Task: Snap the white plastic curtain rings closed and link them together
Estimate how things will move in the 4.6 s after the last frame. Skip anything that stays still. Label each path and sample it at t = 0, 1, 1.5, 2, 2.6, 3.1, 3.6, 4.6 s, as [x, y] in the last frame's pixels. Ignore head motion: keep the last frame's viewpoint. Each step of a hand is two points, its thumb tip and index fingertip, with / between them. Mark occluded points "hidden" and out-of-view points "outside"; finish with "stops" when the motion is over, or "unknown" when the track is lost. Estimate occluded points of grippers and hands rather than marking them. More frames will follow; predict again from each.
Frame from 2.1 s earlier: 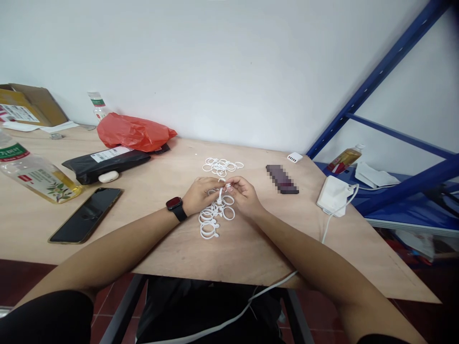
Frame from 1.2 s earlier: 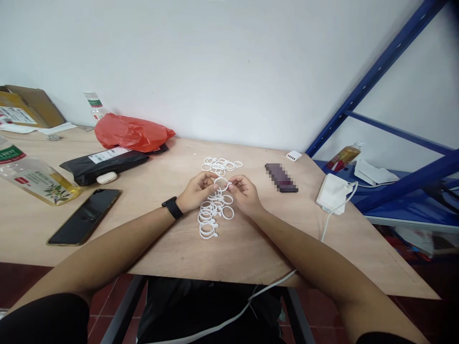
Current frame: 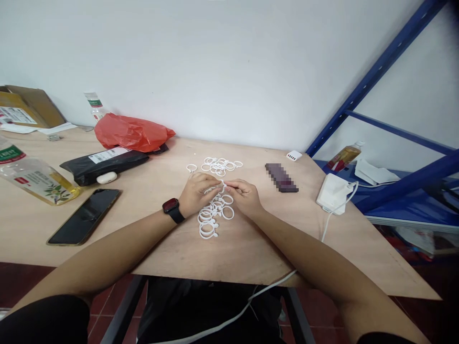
white plastic curtain ring: [191, 167] [191, 167] [191, 169] [216, 181] [223, 189] [225, 190] hidden hidden
white plastic curtain ring: [238, 163] [238, 163] [238, 163] [238, 163] [238, 163] [238, 163] [237, 164] [220, 190]
left hand: [220, 189]/[222, 184] [222, 192]/[221, 192] [194, 175]/[198, 169] [217, 185]/[217, 183] [223, 195]/[223, 193] [219, 189]/[219, 188] [221, 204]/[224, 203] [220, 191]/[219, 190]
right hand: [225, 187]/[222, 183] [224, 191]/[220, 190] [226, 194]/[222, 196] [222, 197]/[220, 192] [225, 194]/[222, 193] [232, 184]/[229, 180] [241, 174]/[236, 163] [222, 191]/[219, 188]

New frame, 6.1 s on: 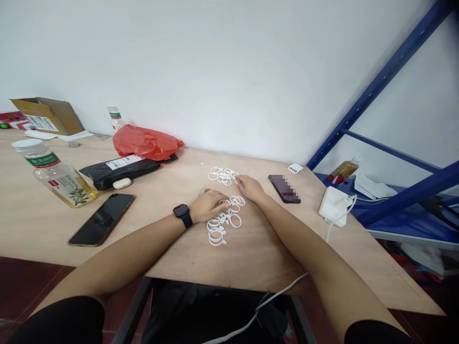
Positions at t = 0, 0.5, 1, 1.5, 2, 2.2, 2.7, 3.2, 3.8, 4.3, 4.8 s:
white plastic curtain ring: [235, 177] [228, 188] [229, 196] [229, 196] hidden hidden hidden hidden hidden hidden hidden
white plastic curtain ring: hidden hidden hidden hidden [235, 175] [235, 175] [235, 177] [229, 188] [229, 195] stops
left hand: [230, 205]/[230, 201] [225, 193]/[227, 184] [228, 199]/[229, 196] [228, 200]/[227, 200] [226, 200]/[228, 200] [226, 201]/[229, 199] [225, 198]/[226, 196] [226, 193]/[228, 190] [229, 199]/[229, 194] stops
right hand: [239, 183]/[235, 177] [233, 196]/[228, 182] [231, 197]/[227, 194] [230, 199]/[226, 199] [237, 187]/[233, 184] [235, 185]/[229, 180] [236, 185]/[233, 185] [229, 201]/[226, 202] [231, 197]/[228, 196] stops

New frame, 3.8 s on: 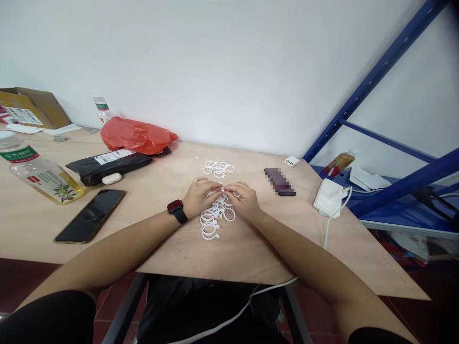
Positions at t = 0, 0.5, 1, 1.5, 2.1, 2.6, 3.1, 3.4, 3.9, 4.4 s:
white plastic curtain ring: hidden hidden hidden hidden [243, 177] [232, 181] [220, 183] [218, 186] hidden hidden
left hand: [223, 193]/[222, 188] [223, 192]/[222, 191] [223, 191]/[222, 192] [223, 197]/[226, 196] [223, 198]/[225, 197] [220, 190]/[221, 186] [219, 187]/[219, 185] [219, 189]/[218, 190] [222, 194]/[222, 193] [222, 196]/[223, 195]
right hand: [225, 191]/[222, 190] [225, 191]/[222, 191] [226, 190]/[225, 189] [236, 178]/[232, 173] [239, 181]/[242, 173] [229, 180]/[226, 178] [222, 186]/[218, 184] [221, 189]/[217, 188] [239, 181]/[234, 179] [234, 182]/[232, 176]

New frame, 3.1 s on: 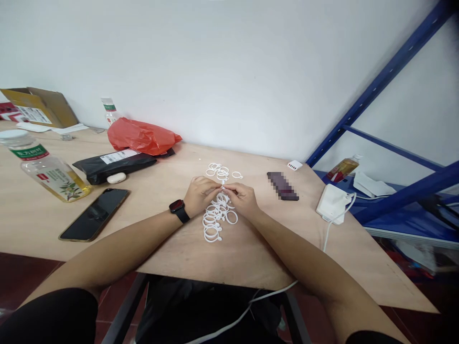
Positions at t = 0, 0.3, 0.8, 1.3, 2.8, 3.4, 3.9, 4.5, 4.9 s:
white plastic curtain ring: [237, 174] [237, 174] [237, 174] [238, 175] [227, 189] hidden hidden hidden hidden
left hand: [222, 189]/[222, 188] [223, 191]/[221, 192] [225, 196]/[225, 195] [226, 199]/[226, 198] [222, 191]/[221, 191] [222, 191]/[222, 190] [224, 196]/[224, 195] stops
right hand: [225, 189]/[222, 187] [225, 191]/[220, 190] [241, 183]/[237, 181] [237, 185]/[235, 179] [224, 191]/[219, 189] [229, 186]/[224, 184] [259, 174]/[268, 168] [234, 183]/[232, 175] [224, 187]/[220, 182]

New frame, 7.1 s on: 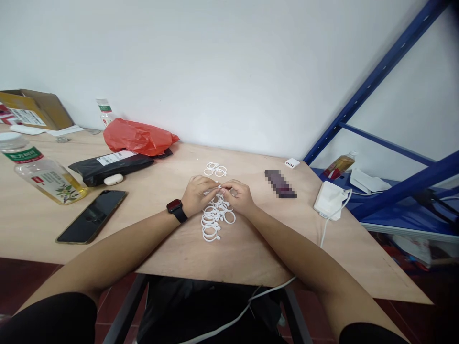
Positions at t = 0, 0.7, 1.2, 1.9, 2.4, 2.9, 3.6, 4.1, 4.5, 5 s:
white plastic curtain ring: [221, 171] [221, 171] [221, 171] [223, 175] [234, 176] [221, 181] [229, 179] [218, 183] [219, 185] [219, 187]
left hand: [219, 189]/[220, 186] [219, 189]/[222, 188] [221, 194]/[225, 193] [223, 199]/[225, 196] [222, 197]/[225, 195] [216, 188]/[217, 186] [220, 190]/[213, 197] [214, 184]/[218, 182] [218, 187]/[219, 185] [218, 188]/[220, 187]
right hand: [222, 188]/[220, 189] [220, 188]/[222, 188] [234, 173]/[232, 175] [230, 179]/[225, 176] [239, 180]/[237, 178] [223, 188]/[219, 182] [229, 181]/[225, 175] [220, 188]/[219, 183] [220, 188]/[219, 185] [221, 188]/[218, 187]

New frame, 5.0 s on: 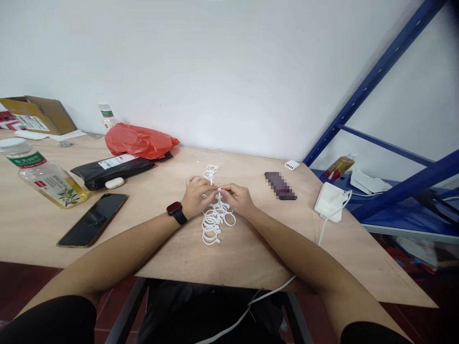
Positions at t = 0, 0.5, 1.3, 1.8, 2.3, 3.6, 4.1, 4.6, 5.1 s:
white plastic curtain ring: hidden hidden [209, 174] [209, 174] [209, 174] [213, 174] [224, 183] [224, 181] [230, 191]
left hand: [217, 190]/[219, 190] [217, 191]/[218, 192] [219, 194]/[219, 195] [218, 192]/[218, 189] [219, 192]/[216, 193] [214, 178]/[215, 169] [225, 185]/[226, 179] [226, 187]/[226, 175] [213, 171]/[212, 170]
right hand: [221, 190]/[218, 190] [220, 191]/[218, 192] [224, 189]/[220, 184] [222, 193]/[216, 192] [222, 190]/[218, 191] [229, 185]/[227, 181] [229, 183]/[227, 181] [231, 182]/[228, 181] [225, 192]/[224, 194]

